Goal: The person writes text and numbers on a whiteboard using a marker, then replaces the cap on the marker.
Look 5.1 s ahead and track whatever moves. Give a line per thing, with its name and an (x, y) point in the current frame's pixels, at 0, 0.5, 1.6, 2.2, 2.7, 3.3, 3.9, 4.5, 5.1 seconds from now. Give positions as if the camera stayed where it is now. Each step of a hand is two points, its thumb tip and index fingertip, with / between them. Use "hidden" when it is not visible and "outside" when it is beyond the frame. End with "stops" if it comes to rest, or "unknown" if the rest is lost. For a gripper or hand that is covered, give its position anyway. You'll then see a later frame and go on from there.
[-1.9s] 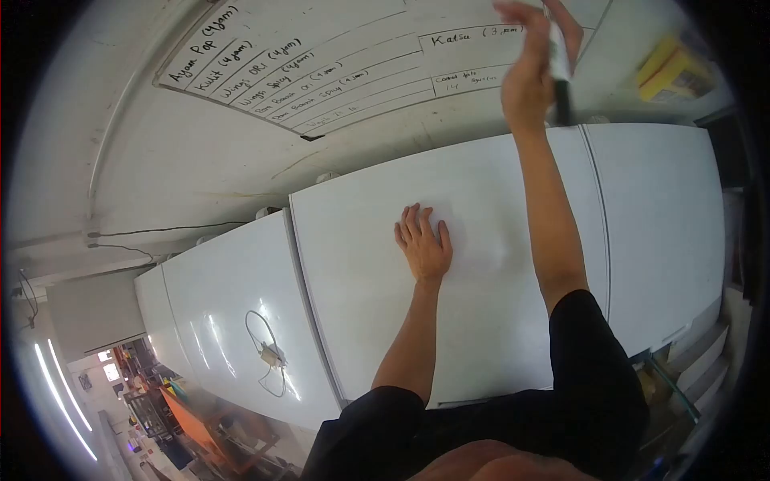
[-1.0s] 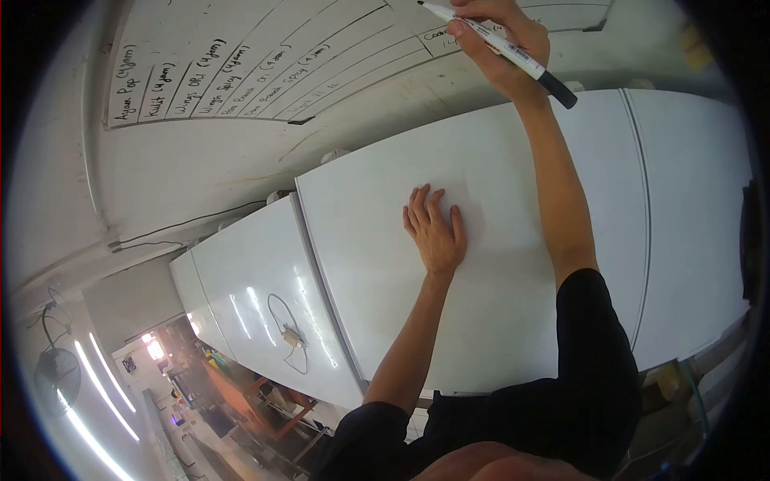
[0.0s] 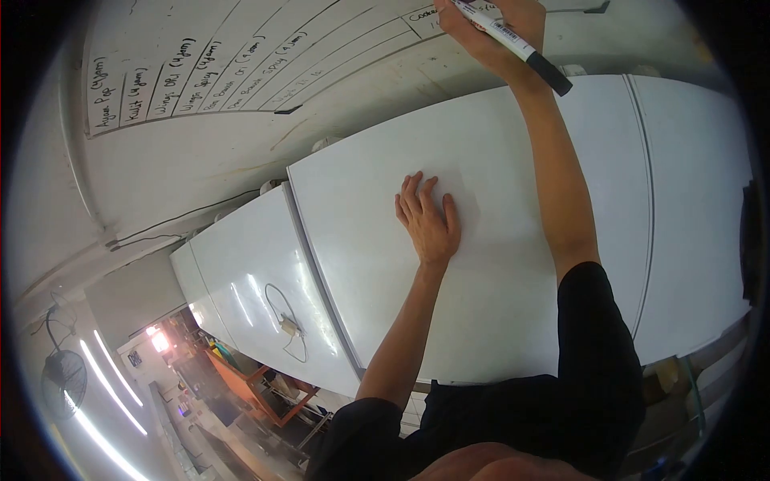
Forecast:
white whiteboard marker with black cap: (508, 37) (503, 27) (509, 11) (511, 26) (495, 34) (504, 31) (514, 35) stops
right hand: (441, 3)/outside (441, 11)/outside (426, 19)/(424, 10) outside (446, 15)/outside outside outside outside outside

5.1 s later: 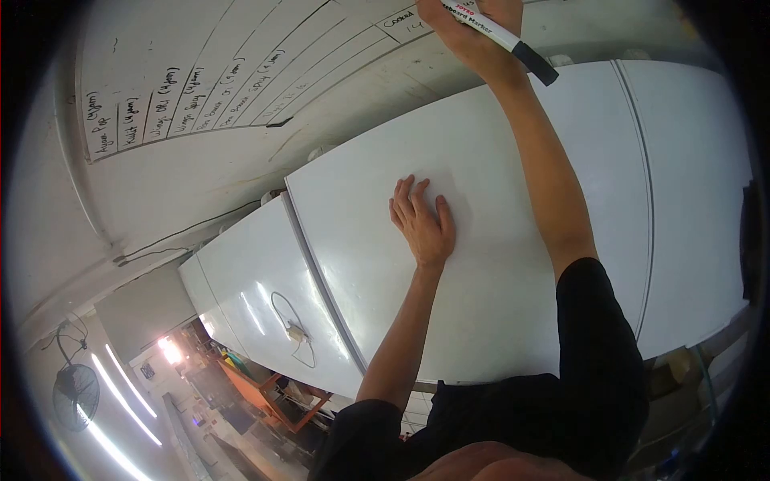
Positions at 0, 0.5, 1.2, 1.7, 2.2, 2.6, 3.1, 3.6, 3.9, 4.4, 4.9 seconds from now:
white whiteboard marker with black cap: (487, 28) (494, 26) (543, 21) (532, 22) (579, 25) (573, 24) (570, 23) (581, 37) (565, 22) (548, 15) (552, 17)

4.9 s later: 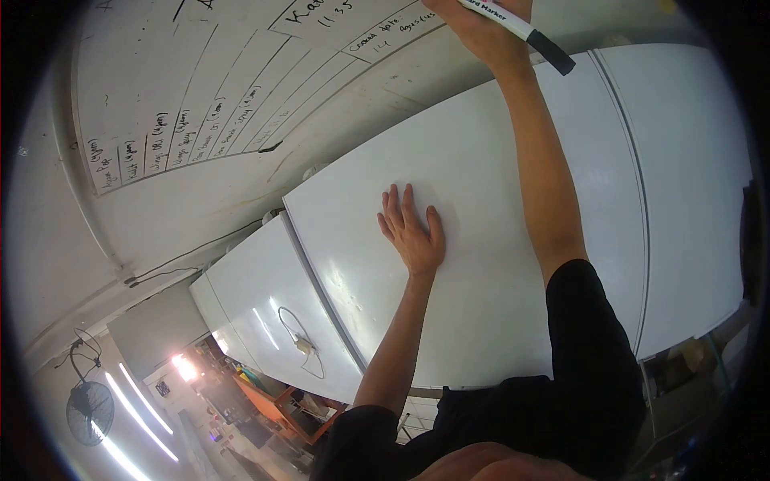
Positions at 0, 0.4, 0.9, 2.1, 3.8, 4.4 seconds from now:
white whiteboard marker with black cap: (503, 18) (510, 18) (519, 16) (532, 14) hidden (546, 197)

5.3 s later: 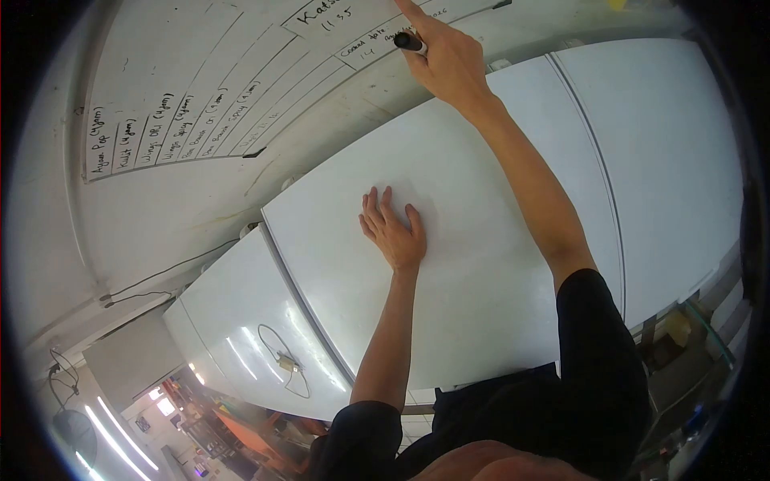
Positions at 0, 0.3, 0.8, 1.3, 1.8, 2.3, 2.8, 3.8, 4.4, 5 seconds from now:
white whiteboard marker with black cap: (413, 43) (420, 50) (445, 32) (377, 64) (377, 65) (432, 36) (417, 41) (498, 21) (492, 20) (492, 7)
right hand: (412, 34)/outside (420, 38)/outside (424, 18)/outside (364, 72)/(336, 32) (367, 70)/(340, 39) (368, 31)/(372, 20) (355, 36)/(365, 26) outside outside outside

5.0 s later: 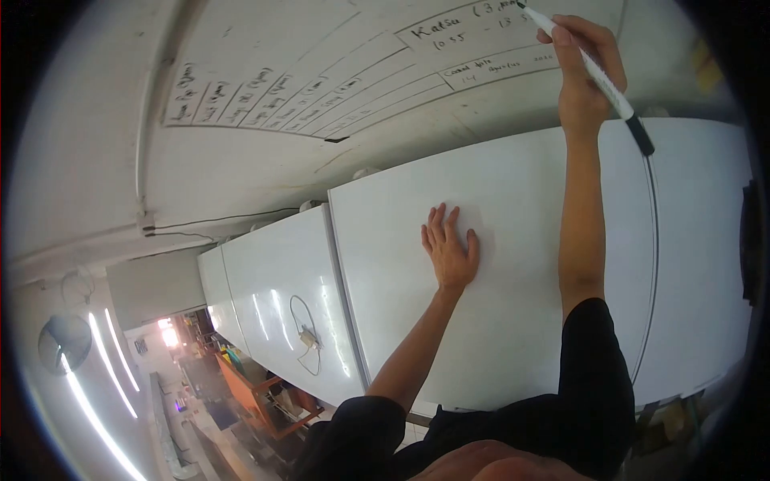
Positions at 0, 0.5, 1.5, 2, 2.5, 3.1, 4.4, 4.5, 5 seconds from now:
white whiteboard marker with black cap: (598, 76) (497, 57) (542, 42) (562, 42) (502, 42) (498, 42) (490, 45) (502, 43) (523, 43)
left hand: (469, 233)/(455, 209) (469, 234)/(454, 210) (439, 211)/(427, 188) (422, 192)/(408, 174) stops
right hand: (552, 31)/(560, 15) (429, 29)/(441, 10) outside outside (424, 14)/(436, 9) (426, 13)/(437, 7) (420, 19)/(433, 9) (427, 17)/(438, 8) (439, 5)/(456, 2)

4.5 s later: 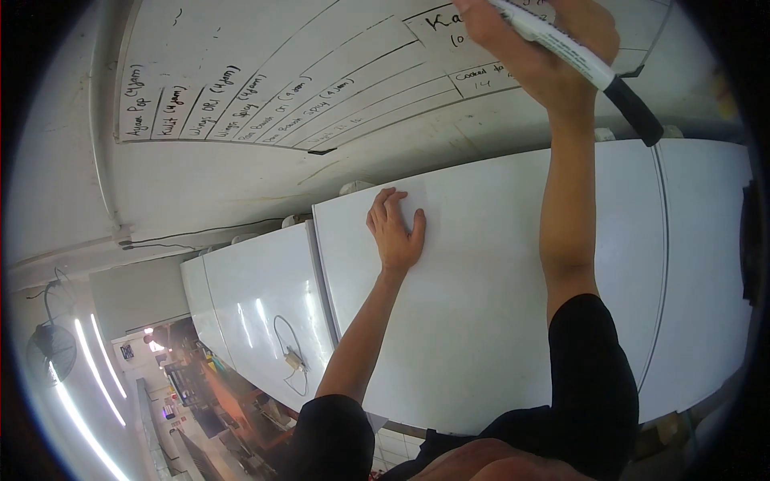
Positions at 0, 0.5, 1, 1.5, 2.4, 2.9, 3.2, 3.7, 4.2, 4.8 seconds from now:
white whiteboard marker with black cap: (568, 49) (592, 55) (615, 54) (623, 56) (668, 73) (670, 73) (670, 71) (669, 72) (657, 62) (669, 73)

